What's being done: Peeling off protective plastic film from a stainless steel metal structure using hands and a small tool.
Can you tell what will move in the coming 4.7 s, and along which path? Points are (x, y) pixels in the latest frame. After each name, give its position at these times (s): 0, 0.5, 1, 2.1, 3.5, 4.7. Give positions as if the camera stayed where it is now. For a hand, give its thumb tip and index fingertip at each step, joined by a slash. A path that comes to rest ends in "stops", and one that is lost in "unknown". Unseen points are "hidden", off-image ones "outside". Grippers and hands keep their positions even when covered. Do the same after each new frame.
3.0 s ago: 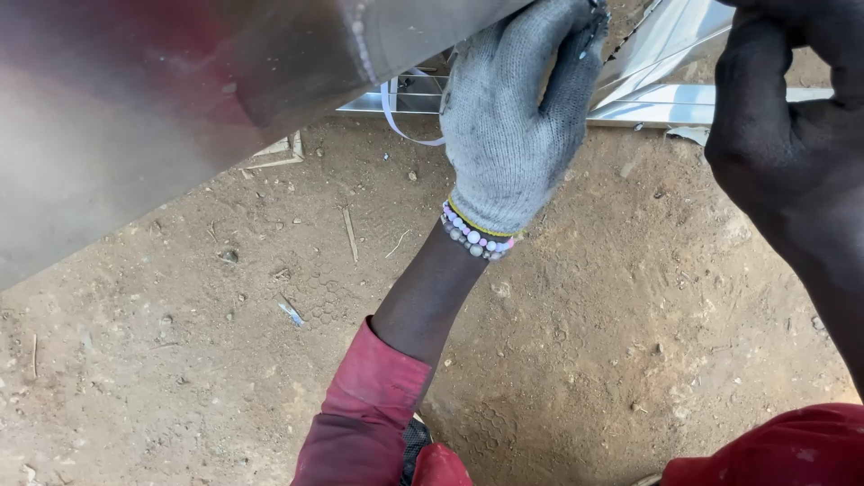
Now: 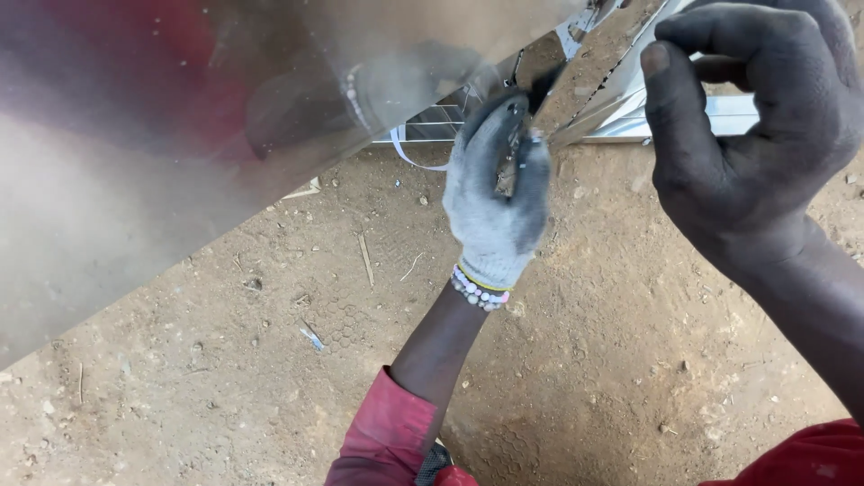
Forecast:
left hand: (534, 136)/(518, 104) (548, 111)/(494, 78) (500, 174)/(488, 163) (465, 201)/(459, 188) (451, 190)/(450, 180) (466, 191)/(452, 186)
right hand: (670, 29)/(680, 40) (575, 63)/(551, 73) outside (648, 39)/outside (613, 80)/(614, 89) (570, 129)/(552, 137)

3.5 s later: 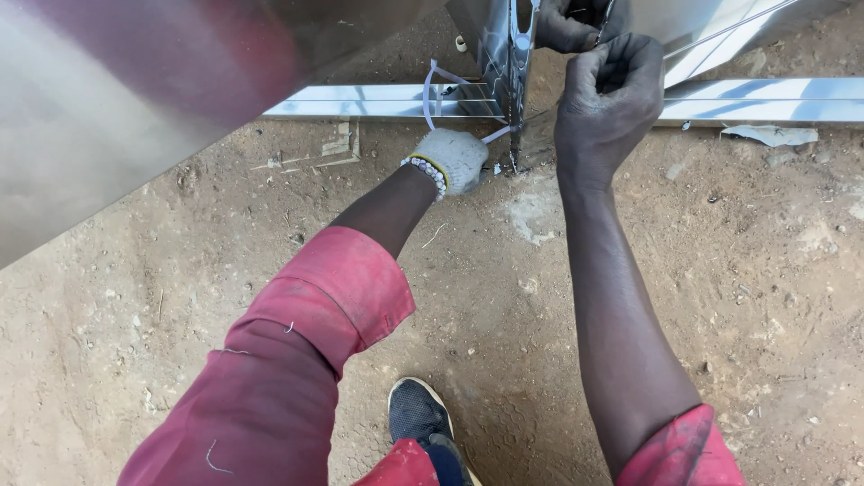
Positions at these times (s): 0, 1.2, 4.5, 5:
left hand: (469, 170)/(470, 161) (483, 172)/(472, 167) (483, 180)/(473, 175) (482, 181)/(474, 177)
right hand: (600, 55)/(601, 64) (565, 106)/(551, 115) unknown

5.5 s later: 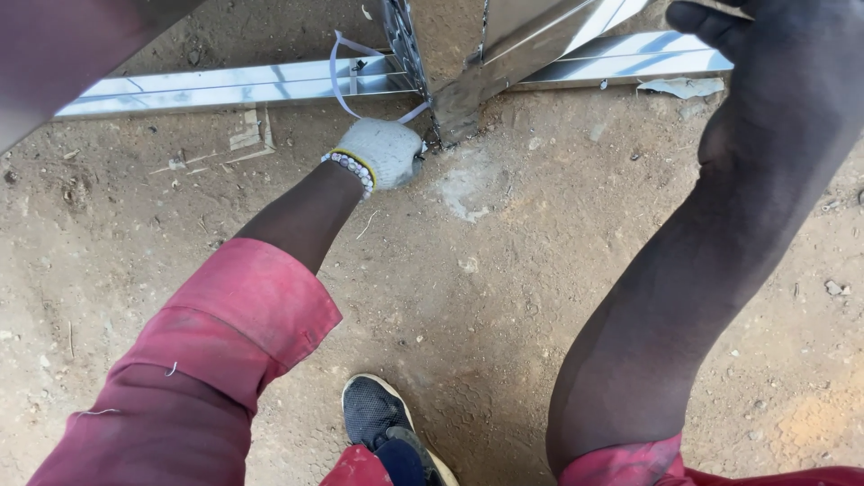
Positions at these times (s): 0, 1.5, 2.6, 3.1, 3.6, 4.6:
left hand: (406, 163)/(400, 162) (452, 133)/(445, 138) (424, 182)/(423, 184) (414, 153)/(417, 148) (428, 153)/(430, 152) (447, 138)/(442, 146)

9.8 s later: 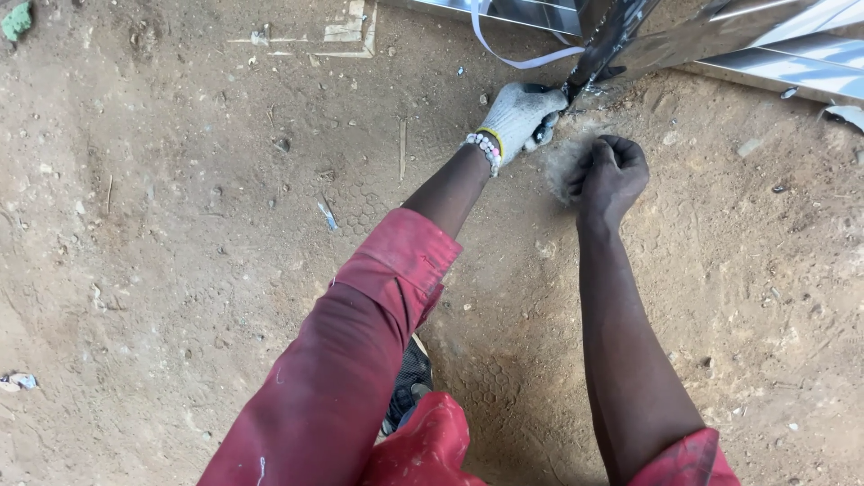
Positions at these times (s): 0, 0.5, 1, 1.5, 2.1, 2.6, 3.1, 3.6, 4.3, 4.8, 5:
torn strip of protective plastic film: (566, 94) (567, 95) (566, 94) (563, 93) (566, 97) (564, 96) (565, 97) (553, 102) (546, 110) (542, 105) (546, 112)
left hand: (567, 99)/(555, 113) (576, 92)/(559, 111) (574, 93)/(563, 113) (566, 99)/(551, 114) (573, 94)/(563, 114) (560, 101)/(552, 113) (574, 95)/(560, 112) (565, 88)/(557, 113) (567, 75)/(578, 69) (552, 86)/(559, 91) (514, 83)/(519, 81)
right hand: (601, 145)/(599, 143) (604, 146)/(600, 143) (601, 145)/(600, 143) (602, 144)/(599, 143) (603, 149)/(602, 143) (602, 146)/(601, 144) (602, 148)/(600, 145) (601, 148)/(600, 145) (595, 154)/(594, 152) (571, 93)/(585, 111) (546, 143)/(546, 127)

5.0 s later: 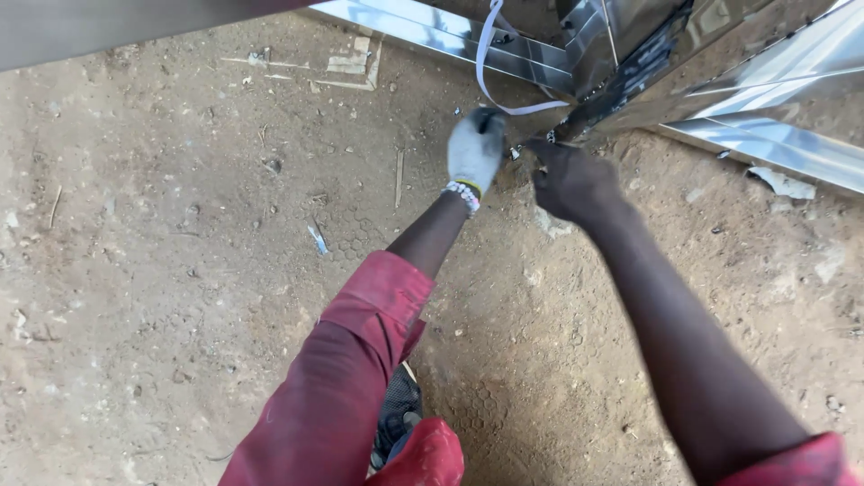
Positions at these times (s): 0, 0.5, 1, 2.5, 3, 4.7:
left hand: (508, 120)/(510, 119) (590, 135)/(584, 125) (669, 50)/(647, 14) outside outside outside
right hand: (537, 173)/(534, 161) (603, 192)/(608, 194) (612, 173)/(642, 171) (699, 108)/(715, 68) (742, 79)/(757, 43) (734, 41)/(750, 65)

